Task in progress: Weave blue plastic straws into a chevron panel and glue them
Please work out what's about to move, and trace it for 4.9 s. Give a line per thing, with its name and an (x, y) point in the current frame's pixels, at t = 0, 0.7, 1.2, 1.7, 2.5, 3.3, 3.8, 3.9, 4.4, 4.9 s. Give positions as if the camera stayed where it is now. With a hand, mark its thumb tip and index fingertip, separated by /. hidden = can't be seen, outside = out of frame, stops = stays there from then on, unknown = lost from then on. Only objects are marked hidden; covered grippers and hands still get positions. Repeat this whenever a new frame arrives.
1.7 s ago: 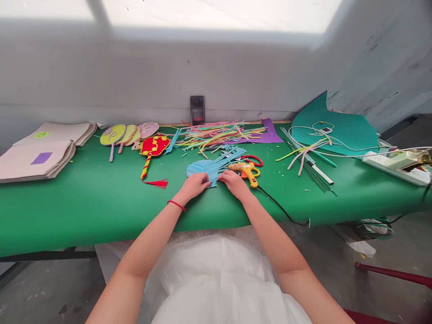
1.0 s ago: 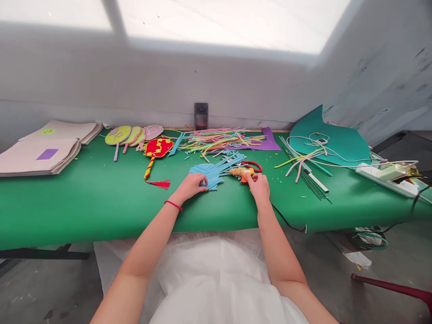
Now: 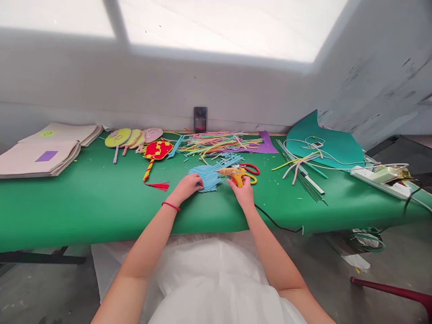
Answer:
yellow hot glue gun: (236, 174) (233, 179) (229, 181) (230, 182) (234, 181) (221, 178) (216, 179) (216, 179) (222, 182) (225, 182)
left hand: (202, 187)/(202, 188) (195, 180)/(198, 179) (195, 180)/(199, 180) (195, 180)/(199, 180) (195, 180)/(198, 180) (192, 181)/(198, 178) stops
right hand: (230, 181)/(239, 179) (230, 189)/(237, 182) (230, 191)/(233, 183) (231, 191)/(234, 184) (237, 190)/(240, 183) (224, 188)/(225, 182) (220, 189)/(220, 182) (220, 189)/(220, 182) (226, 192)/(226, 185) (230, 192)/(229, 185)

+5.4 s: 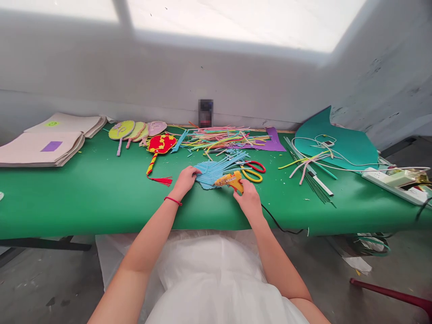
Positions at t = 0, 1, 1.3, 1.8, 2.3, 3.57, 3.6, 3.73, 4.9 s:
yellow hot glue gun: (233, 179) (279, 175) stops
left hand: (194, 176)/(202, 174) (197, 175)/(199, 175) (196, 174)/(198, 175) (207, 176)/(208, 177) (208, 178)/(210, 179) (194, 174)/(195, 174) (194, 175)/(196, 174) (194, 175)/(196, 175) (197, 179)/(200, 178)
right hand: (236, 190)/(237, 183) (272, 178)/(285, 177) (252, 170)/(254, 165) (230, 168)/(226, 169) (225, 171)/(223, 172) (224, 175)/(223, 176) stops

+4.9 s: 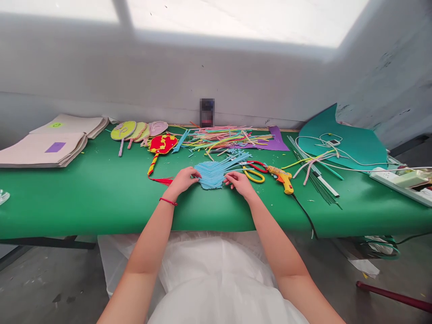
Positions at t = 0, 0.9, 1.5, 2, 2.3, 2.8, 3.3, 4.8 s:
left hand: (198, 180)/(201, 179) (196, 180)/(201, 180) (196, 180)/(200, 180) (197, 182)/(201, 180) (197, 181)/(200, 181) (197, 181)/(201, 181) (209, 184)/(212, 184) (209, 183)/(211, 185)

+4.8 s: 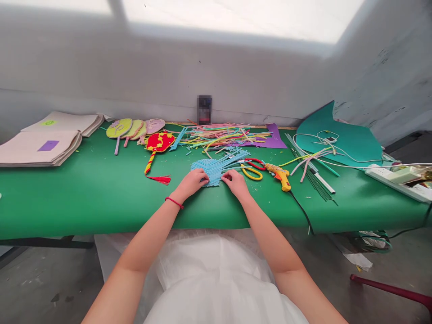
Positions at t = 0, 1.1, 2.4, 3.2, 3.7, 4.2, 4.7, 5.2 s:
right hand: (223, 178)/(223, 179) (223, 180)/(219, 180) (213, 195)/(212, 185) (213, 195)/(211, 185) (213, 195)/(212, 185) (215, 193)/(216, 183) stops

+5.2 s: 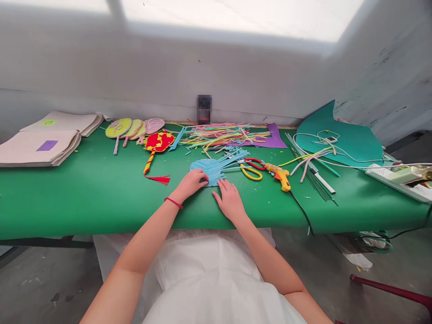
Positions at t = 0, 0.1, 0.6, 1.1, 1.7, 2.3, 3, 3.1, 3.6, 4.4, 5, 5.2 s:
right hand: (214, 192)/(218, 181) (214, 192)/(217, 182) (215, 192)/(218, 181) (212, 195)/(211, 184) (213, 194)/(215, 183) (214, 192)/(218, 179) (216, 191)/(220, 181) (216, 191)/(220, 182) (214, 192)/(218, 181) (214, 191)/(220, 178) (226, 173)/(224, 171) (223, 174)/(225, 176)

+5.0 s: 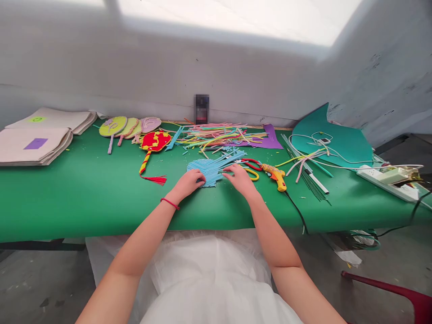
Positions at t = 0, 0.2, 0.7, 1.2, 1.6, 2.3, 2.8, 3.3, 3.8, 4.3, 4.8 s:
left hand: (204, 182)/(206, 184) (204, 182)/(205, 184) (205, 182)/(208, 182) (205, 183)/(208, 183) (205, 183)/(208, 183) (205, 183)/(208, 183) (205, 183)/(208, 182) (205, 183)/(208, 182) (205, 183)/(208, 183) (205, 182)/(208, 182) (185, 169)/(183, 169)
right hand: (223, 173)/(222, 172) (221, 175)/(222, 177) (220, 177)/(221, 178) (221, 177)/(220, 178) (221, 176)/(219, 178) (223, 177)/(217, 179) (221, 176)/(217, 180) (221, 176)/(217, 179) (219, 179)/(216, 182) (228, 171)/(225, 171) (271, 177)/(278, 168)

